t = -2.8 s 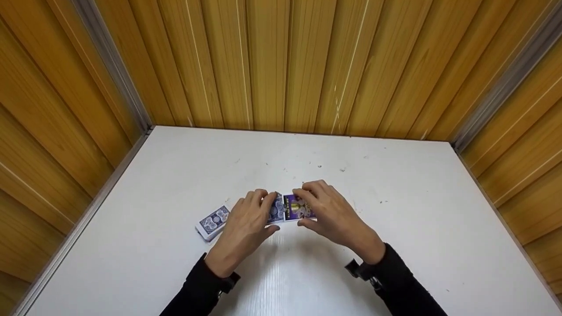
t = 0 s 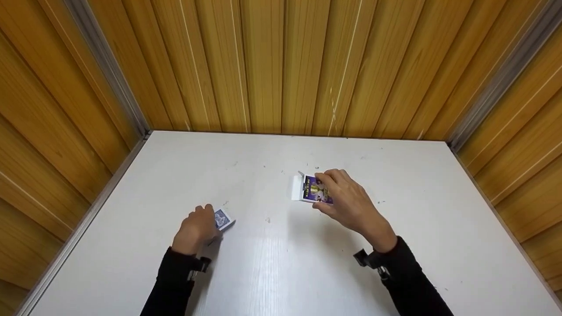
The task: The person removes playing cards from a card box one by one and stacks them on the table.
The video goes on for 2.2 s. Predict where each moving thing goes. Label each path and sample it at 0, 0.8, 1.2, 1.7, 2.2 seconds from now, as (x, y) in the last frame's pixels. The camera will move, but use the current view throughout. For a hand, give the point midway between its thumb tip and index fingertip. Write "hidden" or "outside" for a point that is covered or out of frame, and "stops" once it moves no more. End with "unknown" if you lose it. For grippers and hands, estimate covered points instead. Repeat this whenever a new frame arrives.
left hand: (218, 228) (216, 233) (215, 233) (218, 234) (221, 207)

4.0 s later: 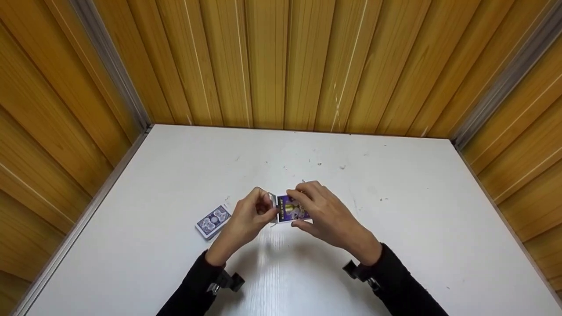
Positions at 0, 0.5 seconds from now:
purple card box: (293, 208) (304, 198)
left hand: (278, 211) (273, 198)
right hand: (295, 212) (304, 203)

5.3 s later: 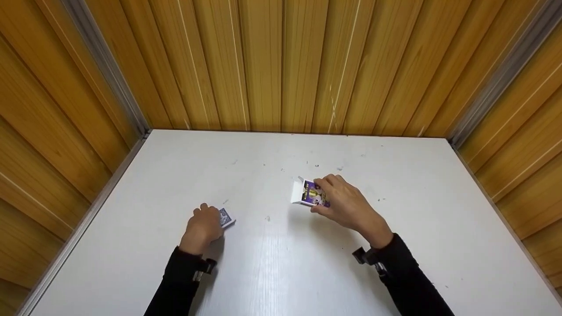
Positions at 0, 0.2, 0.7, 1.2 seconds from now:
left hand: (217, 228) (217, 228) (222, 221) (232, 196)

